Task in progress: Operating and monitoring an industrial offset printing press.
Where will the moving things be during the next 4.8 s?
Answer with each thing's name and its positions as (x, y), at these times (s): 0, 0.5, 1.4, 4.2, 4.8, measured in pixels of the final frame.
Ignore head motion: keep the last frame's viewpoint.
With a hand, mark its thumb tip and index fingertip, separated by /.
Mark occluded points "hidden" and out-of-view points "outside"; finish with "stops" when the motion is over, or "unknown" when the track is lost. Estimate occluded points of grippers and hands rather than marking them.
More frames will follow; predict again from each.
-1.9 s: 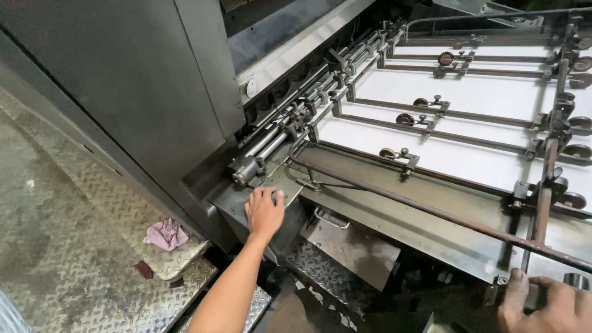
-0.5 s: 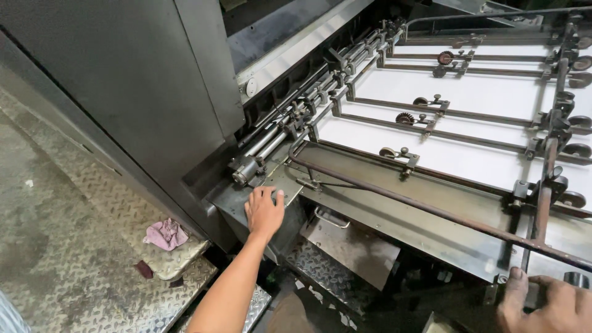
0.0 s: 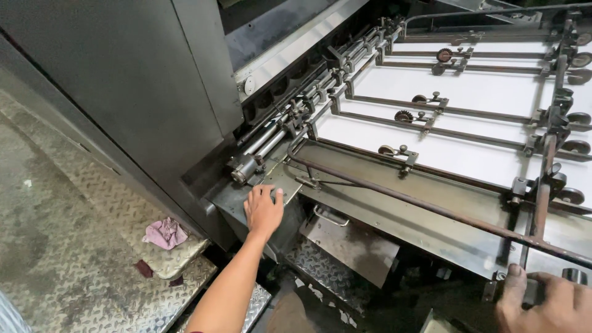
left hand: (280, 191)/(272, 187) (280, 192)/(272, 187) (281, 192)/(272, 187) (291, 205)/(281, 196) (288, 203)/(279, 197)
right hand: (521, 281)/(539, 293) (523, 280)/(538, 294) (524, 282)/(542, 295) (512, 283)/(538, 315) (535, 275)/(558, 279)

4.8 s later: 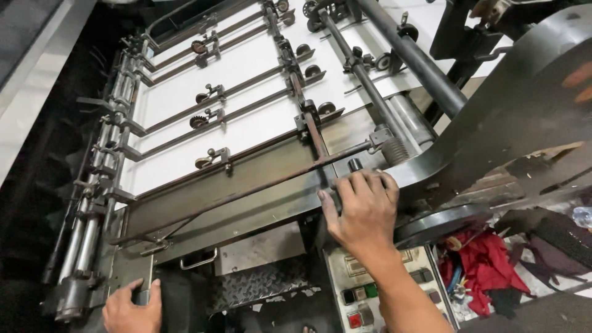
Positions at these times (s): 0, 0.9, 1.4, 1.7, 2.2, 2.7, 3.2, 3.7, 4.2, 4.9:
right hand: (324, 193)/(335, 184) (324, 195)/(337, 187) (325, 195)/(338, 188) (325, 195)/(338, 187) (321, 195)/(335, 188) (320, 196)/(334, 188) (320, 197)/(333, 190) (321, 200)/(334, 193) (326, 202)/(344, 200) (341, 203)/(351, 198)

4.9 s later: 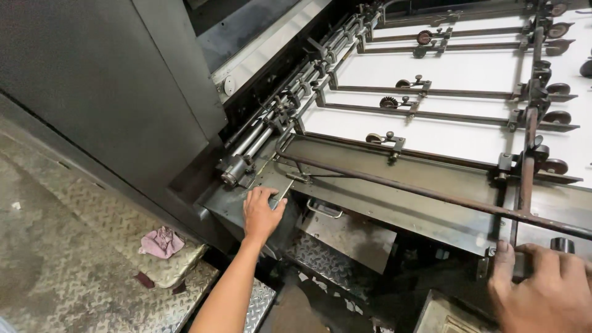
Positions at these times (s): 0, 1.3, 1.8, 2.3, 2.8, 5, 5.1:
left hand: (284, 201)/(275, 193) (284, 201)/(275, 193) (284, 201)/(275, 193) (284, 201)/(275, 193) (284, 201)/(275, 193) (273, 194)/(268, 193) (274, 195)/(270, 194)

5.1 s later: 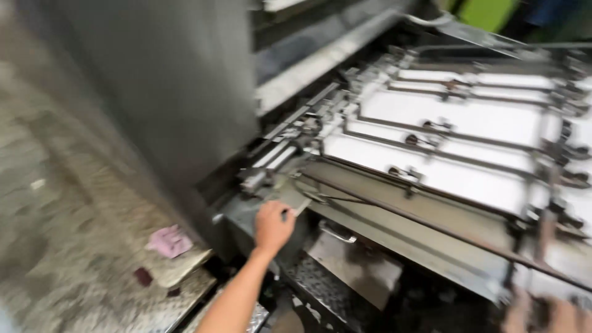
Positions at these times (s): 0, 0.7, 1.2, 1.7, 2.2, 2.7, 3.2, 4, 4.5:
right hand: (514, 298)/(529, 304) (530, 294)/(557, 311) (530, 304)/(552, 321) (528, 300)/(554, 312) (529, 300)/(557, 313) (530, 301)/(556, 314) (528, 303)/(555, 317) (528, 302)/(557, 314) (532, 307)/(557, 321)

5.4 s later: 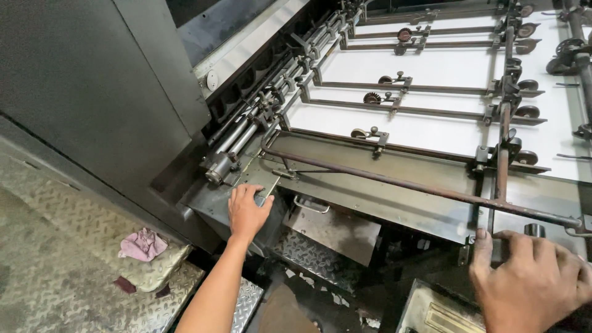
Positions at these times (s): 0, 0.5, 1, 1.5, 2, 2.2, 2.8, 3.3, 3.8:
right hand: (492, 244)/(516, 253) (488, 239)/(506, 251) (498, 229)/(516, 233) (498, 230)/(518, 234) (499, 230)/(519, 233) (499, 230)/(518, 233) (488, 236)/(511, 245) (493, 253)/(506, 257) (492, 253)/(506, 257)

